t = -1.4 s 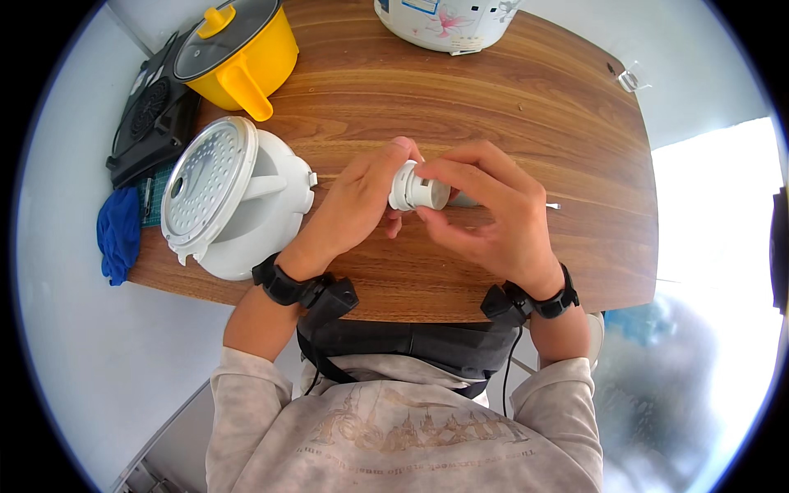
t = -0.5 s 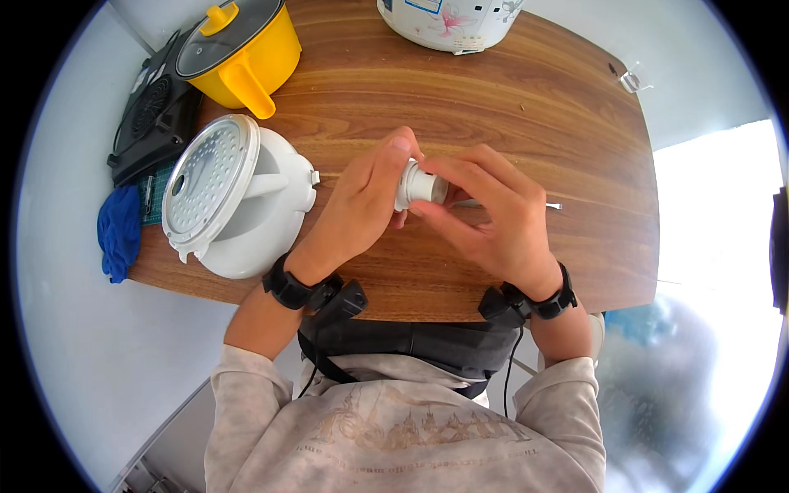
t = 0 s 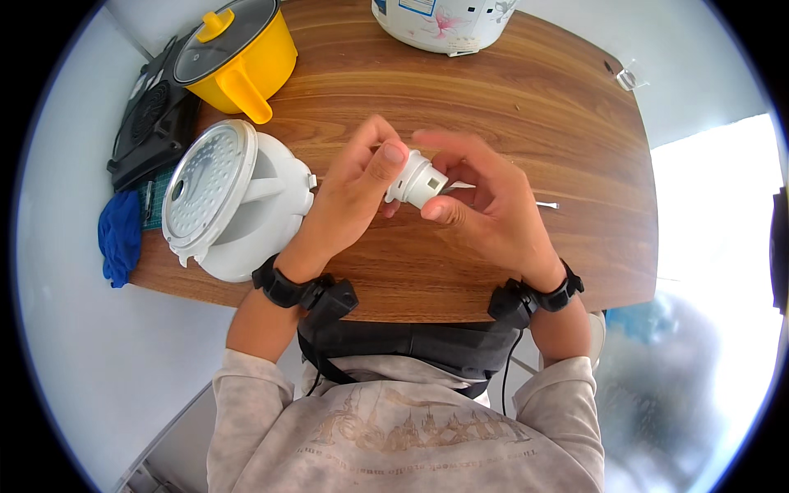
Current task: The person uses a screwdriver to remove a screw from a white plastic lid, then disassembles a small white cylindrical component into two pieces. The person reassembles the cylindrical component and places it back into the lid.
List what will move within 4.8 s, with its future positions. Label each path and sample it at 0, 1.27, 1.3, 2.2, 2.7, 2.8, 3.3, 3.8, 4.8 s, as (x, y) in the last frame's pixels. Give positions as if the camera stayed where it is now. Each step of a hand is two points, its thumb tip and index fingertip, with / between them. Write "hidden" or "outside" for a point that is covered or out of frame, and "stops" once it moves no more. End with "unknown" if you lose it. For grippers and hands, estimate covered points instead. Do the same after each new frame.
white plastic valve cup: (403, 174) (440, 156) (439, 156) (412, 171) (400, 194) (401, 196) (397, 196) (395, 191) (398, 188)
white slotted cylindrical valve insert: (427, 186) (449, 182) (448, 183) (438, 187) (422, 207) (422, 209) (416, 211) (417, 207) (432, 185)
left hand: (391, 131)/(407, 162) (459, 220)/(443, 118) (458, 217)/(443, 118) (393, 150)/(442, 139) (397, 147)/(418, 189) (398, 151)/(418, 190) (384, 154)/(409, 192) (383, 142)/(416, 189) (391, 130)/(439, 175)
right hand: (416, 216)/(419, 148) (431, 196)/(437, 135) (431, 197)/(437, 135) (423, 202)/(447, 154) (411, 226)/(425, 194) (409, 229)/(427, 203) (408, 235)/(418, 198) (416, 227)/(414, 189) (426, 208)/(427, 153)

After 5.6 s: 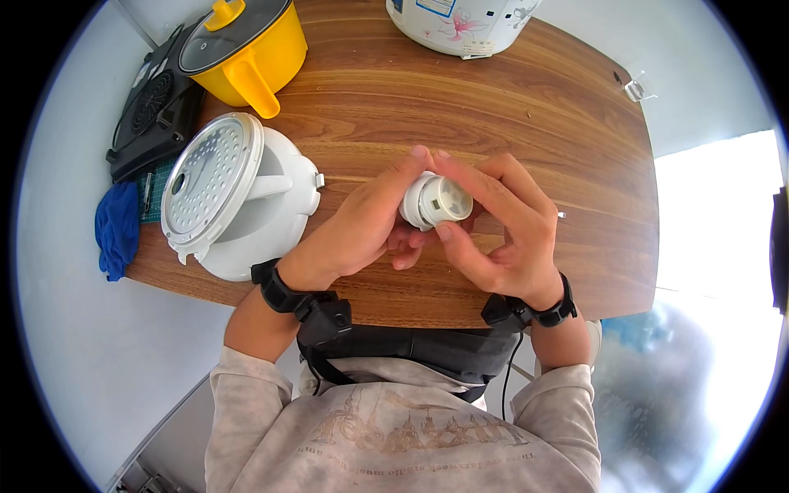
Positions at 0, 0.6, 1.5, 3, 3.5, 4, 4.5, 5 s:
left hand: (413, 138)/(458, 193) (412, 143)/(454, 187) (414, 139)/(445, 184) (411, 145)/(446, 181) (412, 151)/(438, 184) (420, 157)/(443, 188) (419, 152)/(443, 186) (423, 157)/(437, 193)
right hand: (445, 222)/(438, 161) (447, 222)/(434, 157) (444, 222)/(436, 164) (434, 225)/(438, 171) (428, 227)/(437, 178) (438, 234)/(436, 185) stops

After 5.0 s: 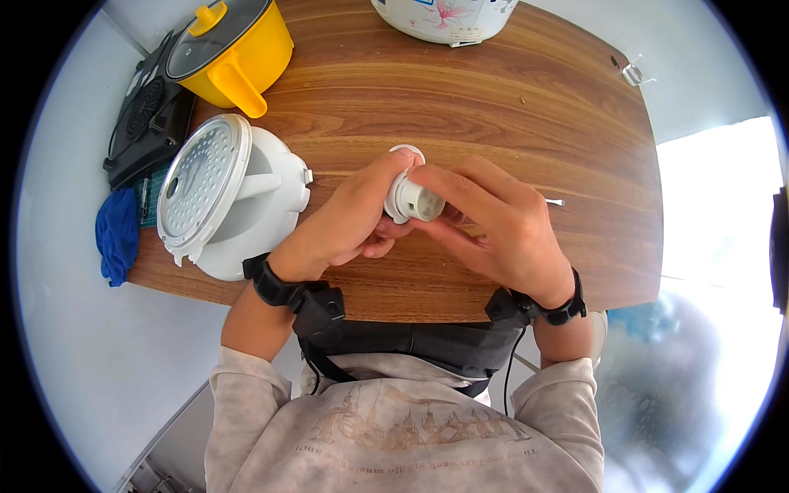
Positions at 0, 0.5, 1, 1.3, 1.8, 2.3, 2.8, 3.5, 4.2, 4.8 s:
white plastic valve cup: (397, 196) (399, 194) (400, 194) (401, 194) (402, 198) (405, 191) (405, 187) (401, 183) (412, 178) (408, 183)
white slotted cylindrical valve insert: (423, 200) (425, 200) (426, 201) (427, 198) (432, 199) (453, 178) (442, 187) (445, 190) (437, 185) (431, 192)
left hand: (409, 147)/(427, 184) (407, 147)/(422, 184) (403, 145)/(426, 185) (401, 142)/(427, 182) (406, 144)/(428, 184) (402, 139)/(427, 177) (402, 132)/(430, 176) (396, 127)/(428, 170) (399, 125)/(441, 176) (401, 136)/(431, 181)
right hand: (431, 223)/(418, 174) (434, 225)/(423, 174) (432, 226)/(423, 173) (426, 224)/(425, 170) (431, 220)/(429, 167) (460, 198)/(444, 148) (443, 192)/(439, 177) (442, 193)/(452, 188) (419, 203)/(447, 178) (416, 214)/(442, 181)

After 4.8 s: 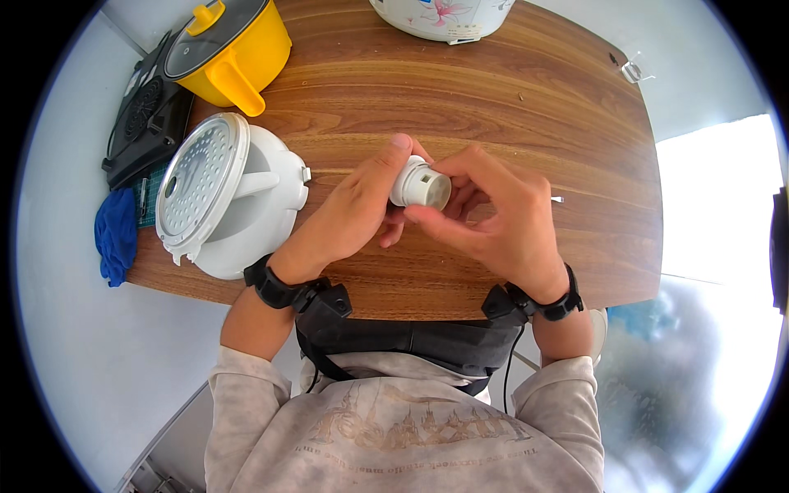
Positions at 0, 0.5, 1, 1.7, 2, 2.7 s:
white slotted cylindrical valve insert: (429, 189) (429, 183) (432, 184) (428, 174) (457, 162) (431, 184)
left hand: (398, 133)/(428, 178) (395, 133)/(426, 172) (399, 136)/(427, 174) (399, 117)/(436, 168) (397, 123)/(430, 195) (400, 124)/(433, 170)
right hand: (414, 210)/(439, 177) (413, 209)/(436, 167) (412, 202)/(445, 182) (431, 170)/(440, 158) (466, 182)/(461, 138) (445, 204)/(435, 163)

